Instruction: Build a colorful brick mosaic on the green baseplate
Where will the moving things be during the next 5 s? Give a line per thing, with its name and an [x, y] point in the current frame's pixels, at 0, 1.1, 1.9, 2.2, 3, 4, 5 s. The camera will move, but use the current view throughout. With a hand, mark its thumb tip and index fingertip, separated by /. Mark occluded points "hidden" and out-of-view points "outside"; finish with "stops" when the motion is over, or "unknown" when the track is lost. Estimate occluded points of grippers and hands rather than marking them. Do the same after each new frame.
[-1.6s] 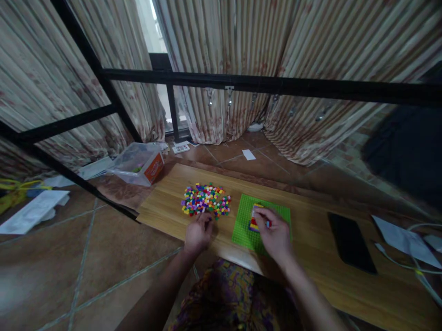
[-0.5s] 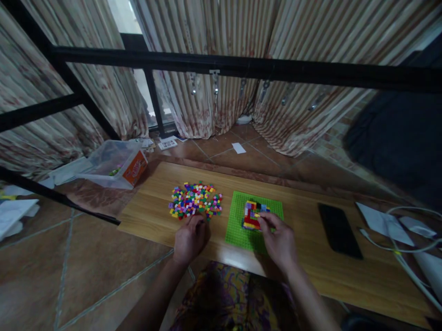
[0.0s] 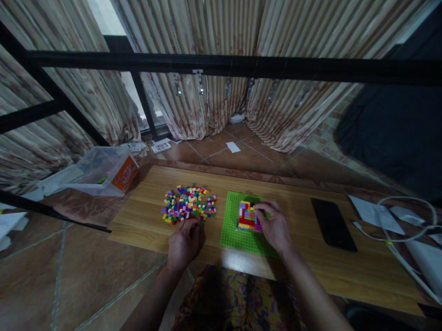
small lime green brick: hidden hidden hidden hidden [237, 223] [263, 205] [261, 204]
right hand: [257, 209]/[253, 209] [252, 205]/[251, 203] [217, 232]/[210, 230] [208, 218]/[204, 217] [238, 226]/[237, 221] [265, 205]/[259, 204] [262, 202]/[259, 204]

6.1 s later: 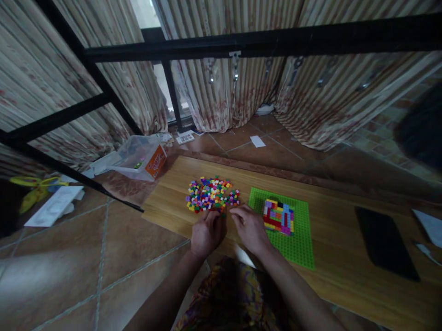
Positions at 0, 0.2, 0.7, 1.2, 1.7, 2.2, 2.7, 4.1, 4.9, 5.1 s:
small teal green brick: hidden hidden hidden [261, 224] [293, 209] [290, 208] [293, 205] [290, 207] hidden hidden
right hand: [235, 214]/[227, 214] [226, 207]/[217, 208] [217, 206]/[215, 208] [260, 226]/[261, 224] [297, 210]/[292, 210] [292, 210]/[290, 207] [296, 205]/[293, 202] [291, 207]/[289, 204] [283, 211]/[278, 208] [242, 215]/[235, 211]

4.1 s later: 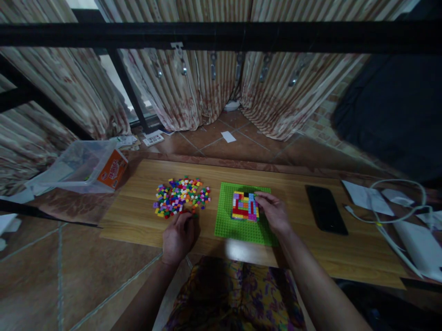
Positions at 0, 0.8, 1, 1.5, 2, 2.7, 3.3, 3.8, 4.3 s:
left hand: [192, 220]/[192, 217] [190, 221]/[193, 219] [191, 222]/[193, 220] [191, 223]/[193, 221] [191, 222]/[194, 219] [191, 222]/[193, 218] [188, 225]/[190, 224] [161, 204]/[156, 206] [161, 206]/[160, 202]
right hand: [255, 197]/[254, 194] [246, 202]/[242, 200] [211, 213]/[205, 211] [194, 205]/[191, 203] [193, 207]/[190, 206] [195, 207]/[191, 210] [191, 209]/[187, 211] [191, 219]/[185, 220] [208, 231]/[202, 232]

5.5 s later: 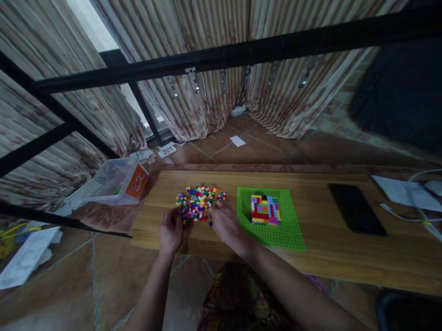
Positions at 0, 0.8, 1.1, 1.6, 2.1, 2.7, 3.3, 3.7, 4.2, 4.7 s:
small light green brick: hidden [241, 216] [278, 202] [273, 200] [272, 193] hidden hidden hidden hidden hidden
small purple brick: hidden hidden hidden hidden hidden [177, 211] [256, 204] [264, 204] [265, 202] hidden
left hand: [178, 216]/[179, 210] [178, 214]/[178, 210] [178, 214]/[178, 209] [178, 214]/[178, 209] [178, 214]/[177, 209] [176, 212]/[174, 210] [253, 210]/[258, 201] [262, 208]/[268, 198] [261, 206]/[266, 193] [263, 214]/[268, 203]
right hand: [214, 216]/[208, 214] [244, 214]/[239, 215] [282, 204]/[277, 205] [274, 203]/[271, 202] [275, 194]/[270, 194] [272, 195]/[266, 197] [287, 195]/[277, 199] [283, 197]/[275, 198] stops

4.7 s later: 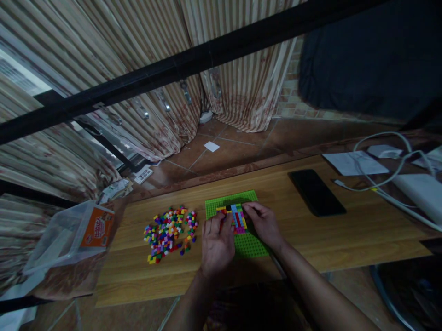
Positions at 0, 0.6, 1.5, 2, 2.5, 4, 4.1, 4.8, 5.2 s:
small blue brick: hidden hidden hidden hidden [194, 261] [228, 280] [226, 281] [217, 288] [216, 295]
left hand: [230, 229]/[232, 215] [228, 228]/[232, 215] [158, 264]/[153, 251] [152, 252]/[157, 247] [190, 265]/[196, 261] [186, 257]/[188, 257] [184, 251]/[186, 249] [166, 233]/[169, 226] [171, 231]/[176, 227]
right hand: [245, 206]/[240, 208] [231, 210]/[234, 204] [229, 226]/[230, 220] [209, 268]/[208, 264] [202, 273]/[197, 262] [226, 287]/[224, 273] [225, 286]/[223, 272] [215, 294]/[215, 284] [214, 300]/[215, 291]

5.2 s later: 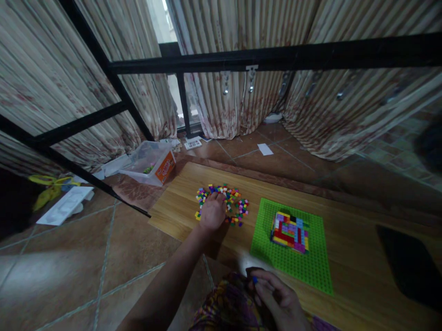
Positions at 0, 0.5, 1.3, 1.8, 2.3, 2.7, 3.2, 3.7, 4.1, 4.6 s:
small blue brick: [255, 280] [316, 251] [313, 250] [304, 253] [300, 257] [298, 258] [305, 267] [306, 269] stops
small dark green brick: hidden hidden hidden hidden hidden hidden [242, 237] [246, 241] [236, 230] [228, 213]
left hand: [223, 202]/[226, 201] [222, 200]/[225, 197] [251, 216]/[247, 217] [237, 221]/[242, 219] [219, 210]/[223, 205] [219, 209]/[221, 209] [244, 237]/[245, 233] [249, 243]/[248, 243] [239, 231]/[239, 231] [233, 213]/[232, 214]
right hand: [257, 284]/[249, 276] [317, 255]/[310, 247] [316, 255]/[311, 247] [307, 257]/[303, 250] [301, 261]/[298, 255] [300, 263]/[297, 256] [311, 270]/[304, 263] [314, 273]/[305, 264] [313, 272]/[305, 264] [314, 274]/[307, 268]

